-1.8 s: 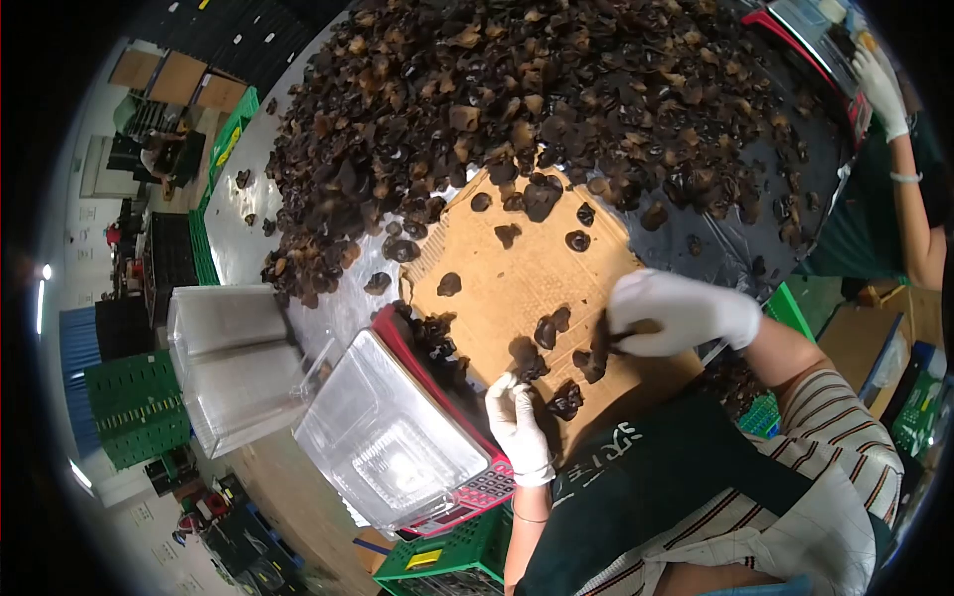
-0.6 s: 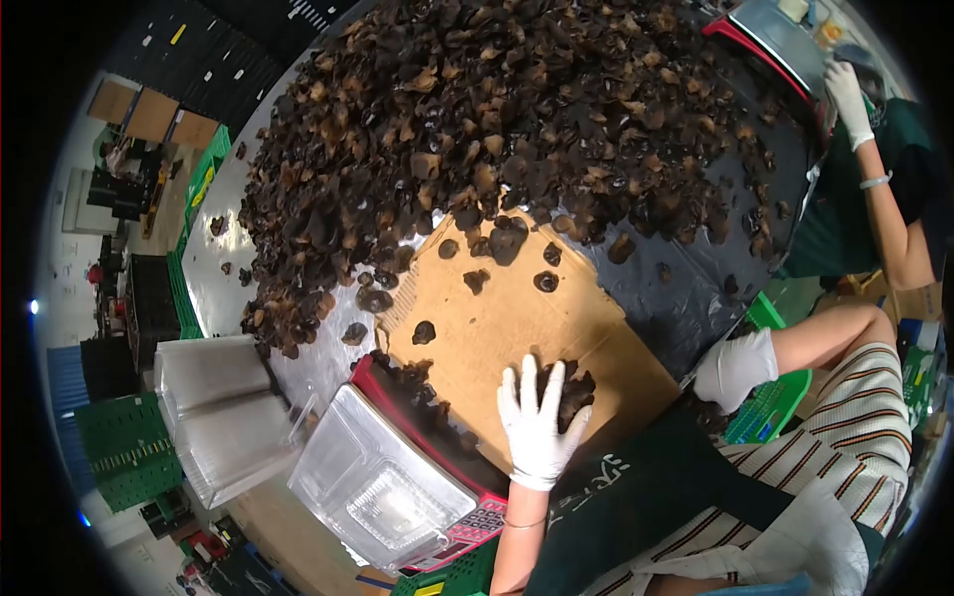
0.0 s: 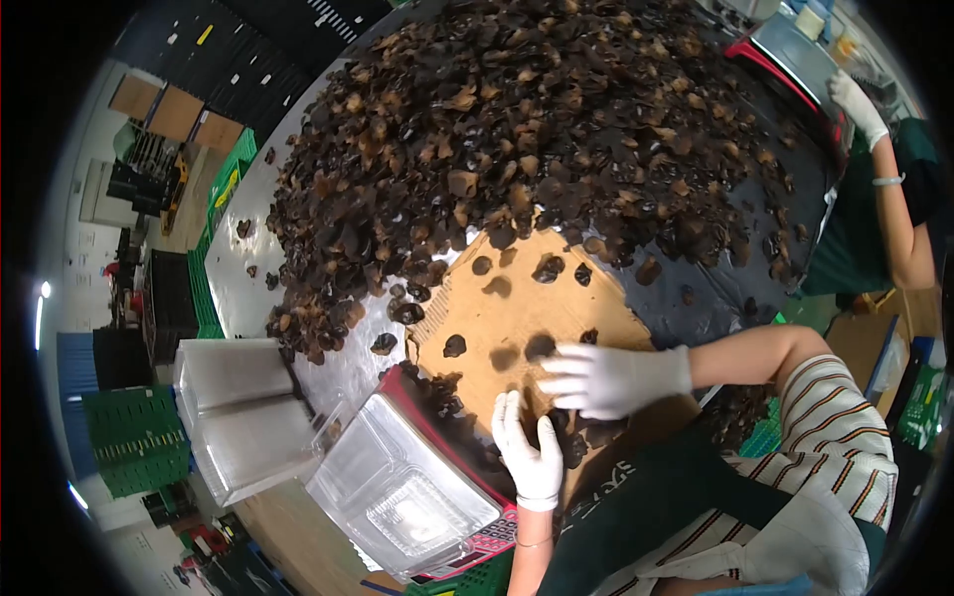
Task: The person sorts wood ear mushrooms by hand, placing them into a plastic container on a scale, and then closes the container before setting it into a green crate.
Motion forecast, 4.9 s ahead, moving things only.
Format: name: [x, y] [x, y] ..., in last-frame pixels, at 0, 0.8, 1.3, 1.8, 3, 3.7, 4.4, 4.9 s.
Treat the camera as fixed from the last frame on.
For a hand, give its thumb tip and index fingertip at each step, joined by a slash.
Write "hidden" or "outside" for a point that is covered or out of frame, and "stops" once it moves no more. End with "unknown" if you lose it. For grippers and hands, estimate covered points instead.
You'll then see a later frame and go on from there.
clump of brown wood ear mushrooms: hidden hidden hidden hidden hidden [531, 198] [514, 214] [566, 289]
left hand: [548, 420]/[521, 394] [548, 414]/[515, 389] [545, 453]/[531, 449] [546, 450]/[510, 418] [549, 445]/[556, 408] [539, 437]/[530, 389] [540, 425]/[530, 375] [545, 431]/[556, 407]
right hand: [580, 409]/[561, 393] [555, 414]/[527, 387] [508, 431]/[495, 424] [574, 371]/[567, 369] [581, 370]/[567, 357] [536, 216]/[530, 183] [515, 232]/[507, 181] [587, 308]/[552, 271]

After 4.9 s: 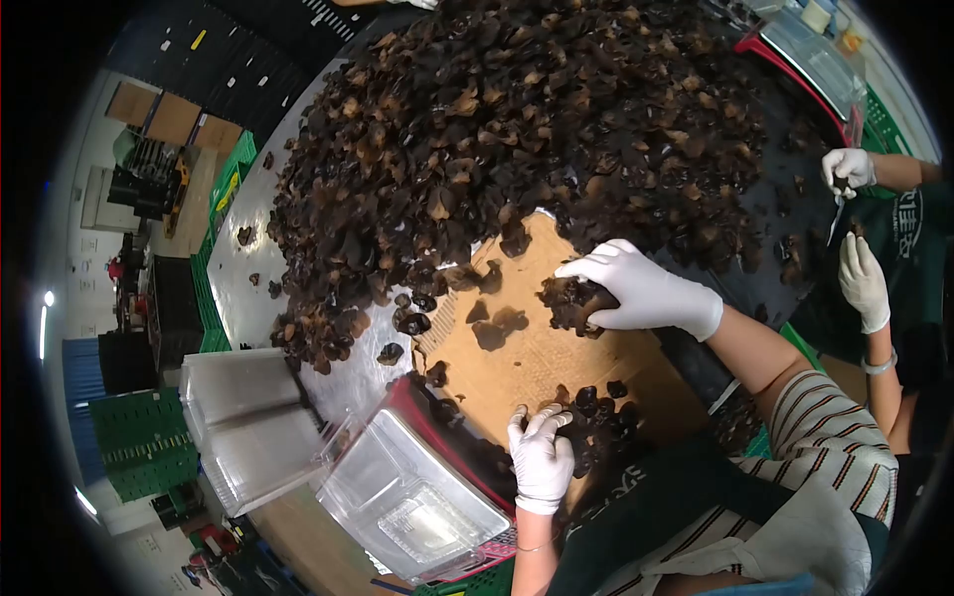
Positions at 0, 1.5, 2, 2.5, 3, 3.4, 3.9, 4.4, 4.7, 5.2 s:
left hand: [554, 442]/[565, 417] [575, 365]/[570, 346] [538, 332]/[539, 297] [567, 340]/[566, 326] [709, 422]/[712, 354] [515, 331]/[495, 317] [536, 296]/[524, 270] [566, 389]/[556, 361] [575, 457]/[527, 416] [548, 467]/[523, 429]
right hand: [597, 321]/[561, 283] [666, 346]/[652, 320] [661, 309]/[646, 299] [484, 284]/[484, 274] [570, 318]/[572, 313] [685, 343]/[667, 331] [598, 302]/[587, 292] [610, 380]/[571, 356] [650, 402]/[617, 364] [562, 363]/[550, 345]

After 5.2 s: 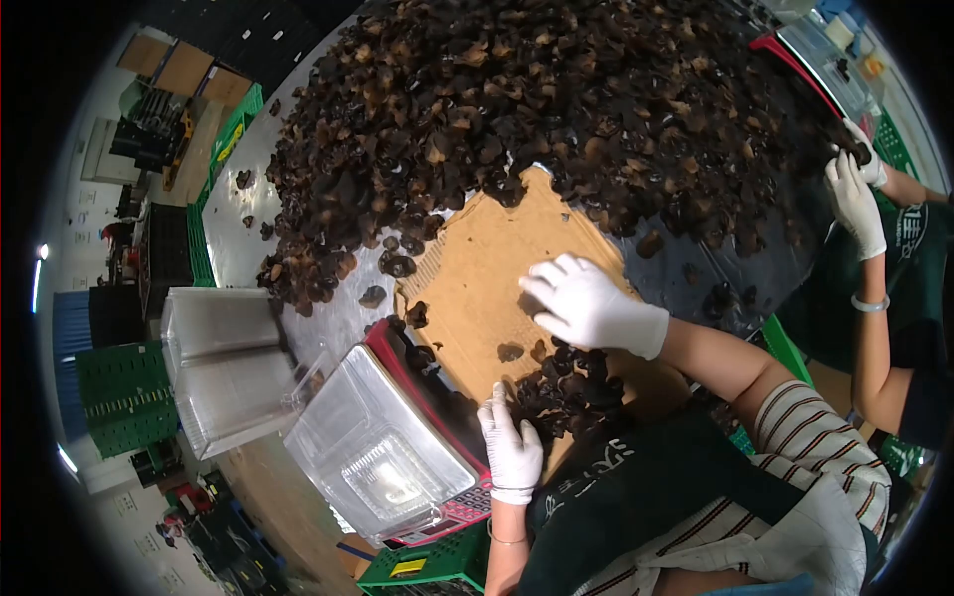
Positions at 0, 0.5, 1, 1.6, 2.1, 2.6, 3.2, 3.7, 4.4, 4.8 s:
handful of dark wood ear mushrooms: hidden hidden hidden hidden [550, 393] [550, 393] [549, 396] [534, 409] [375, 470] hidden
handful of dark wood ear mushrooms: hidden hidden hidden [600, 369] [600, 369] [600, 369] [592, 379] [565, 365] [562, 337] [346, 475]
left hand: [521, 427]/[499, 383] [529, 379]/[500, 343] [559, 421]/[538, 377] [580, 449]/[571, 416] [580, 442]/[587, 425] [551, 426]/[524, 394] [565, 410]/[499, 363] [528, 407]/[511, 374] [386, 470]/[354, 453] [322, 531]/[314, 489]
right hand: [544, 313]/[533, 294] [566, 368]/[547, 338] [582, 416]/[560, 405] [583, 312]/[559, 297] [643, 378]/[611, 339] [567, 330]/[560, 319] [606, 405]/[558, 350] [572, 370]/[553, 359] [558, 317]/[528, 323] [343, 493]/[322, 472]

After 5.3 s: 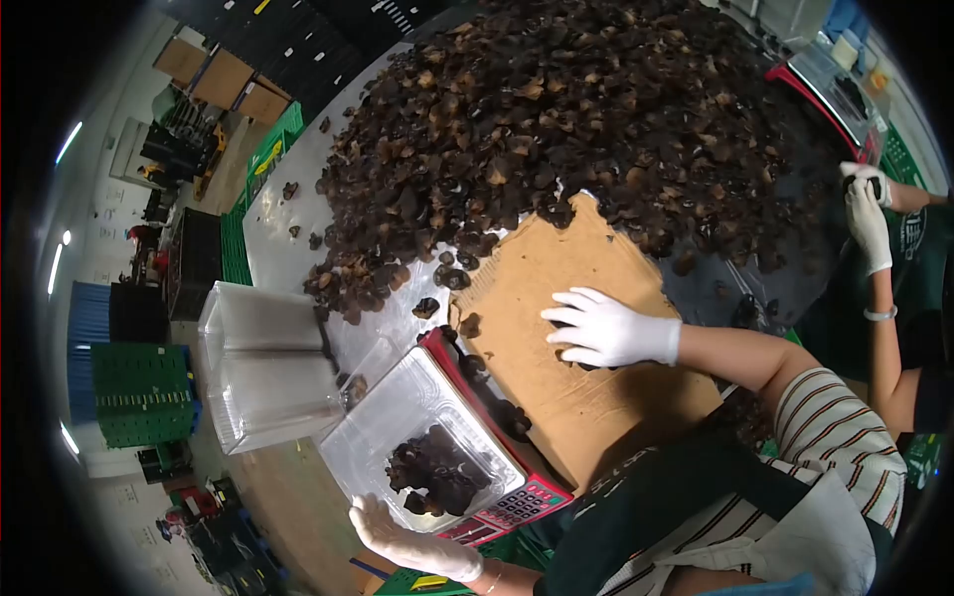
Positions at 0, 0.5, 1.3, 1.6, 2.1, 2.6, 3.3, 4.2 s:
small bunch of wood ear mushrooms: [574, 340] [583, 361] [482, 509] [374, 498] hidden hidden hidden hidden
left hand: [377, 531]/[356, 501] [579, 376]/[575, 346] [516, 475]/[521, 468] [391, 499]/[376, 481] [437, 510]/[420, 494] [455, 515]/[439, 518] [625, 474]/[618, 438] [626, 430]/[610, 388]
right hand: [568, 356]/[553, 332] [605, 355]/[589, 344] [618, 373]/[595, 358] [607, 384]/[589, 375] [608, 374]/[591, 370] [620, 353]/[605, 351] [651, 347]/[638, 339] [687, 253]/[687, 220]

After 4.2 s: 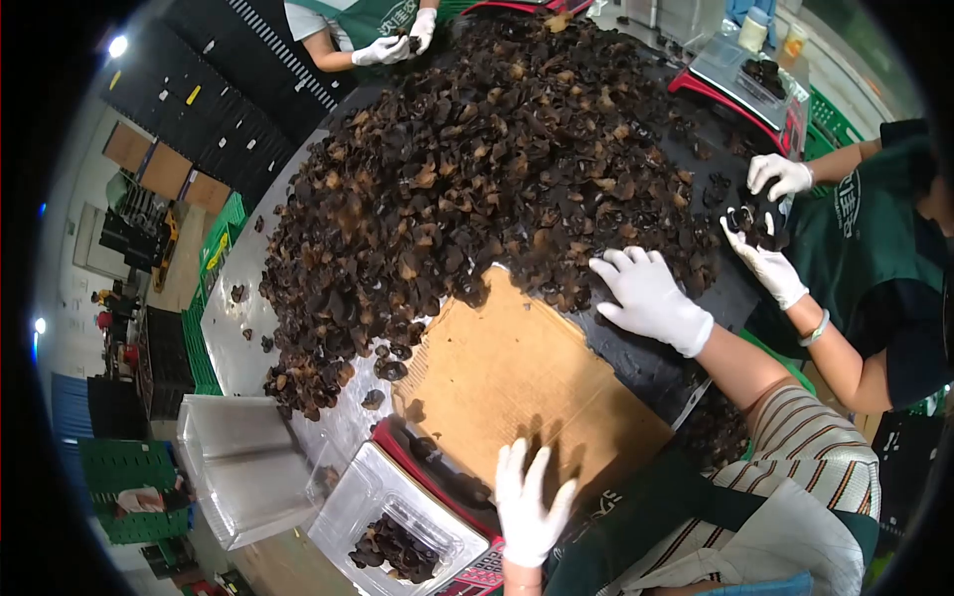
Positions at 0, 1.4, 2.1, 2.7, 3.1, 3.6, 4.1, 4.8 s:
handful of dark wood ear mushrooms: hidden [505, 472] [525, 469] [531, 461] [526, 465] [505, 464] [549, 473] [553, 466]
left hand: [572, 485]/[545, 453] [557, 485]/[542, 464] [539, 476]/[516, 458] [538, 472]/[516, 452] [530, 473]/[509, 453] [512, 465]/[491, 434] [545, 486]/[547, 457] [559, 482]/[542, 446]
right hand: [603, 305]/[596, 273] [584, 456]/[573, 449] [585, 468]/[581, 459] [571, 435]/[561, 422] [600, 445]/[585, 438] [535, 428]/[499, 390] [484, 389]/[473, 379] [561, 424]/[546, 418]

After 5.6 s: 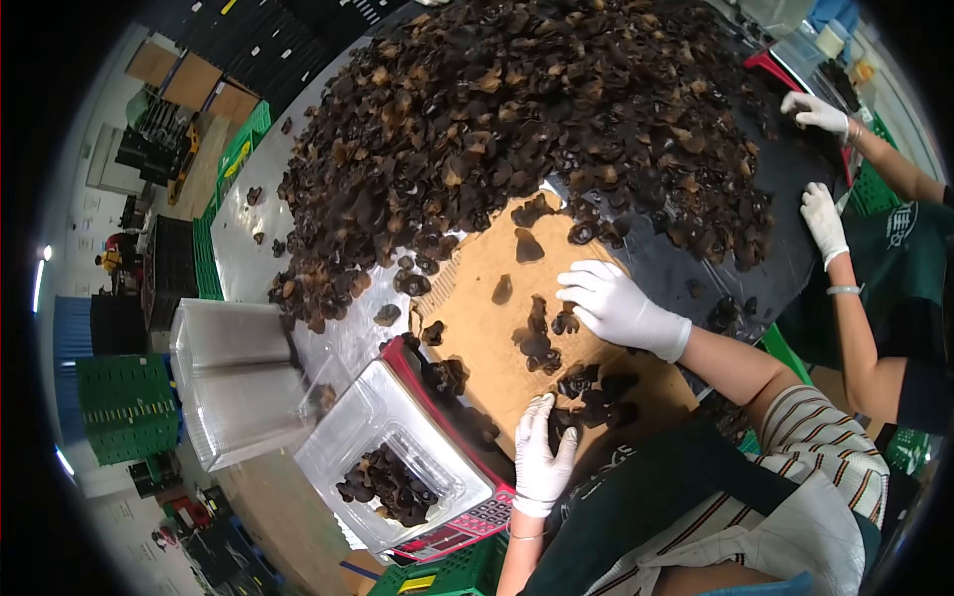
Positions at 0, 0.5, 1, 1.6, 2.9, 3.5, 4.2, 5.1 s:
handful of dark wood ear mushrooms: [563, 425] [563, 425] [563, 425] [563, 425] [565, 414] [419, 487] [354, 511] hidden
handful of dark wood ear mushrooms: [604, 396] [604, 396] [575, 372] [599, 396] [585, 402] [607, 360] [376, 502] [373, 509]
left hand: [572, 431]/[548, 396] [571, 430]/[543, 394] [551, 436]/[512, 394] [552, 441]/[529, 399] [573, 414]/[554, 380] [422, 499]/[414, 510] [352, 512]/[333, 486] [316, 536]/[304, 500]
right hand: [578, 309]/[563, 293] [733, 318]/[720, 355] [576, 430]/[581, 426] [508, 381]/[502, 374] [594, 441]/[564, 408] [594, 345]/[577, 343] [374, 509]/[351, 489] [387, 517]/[354, 513]

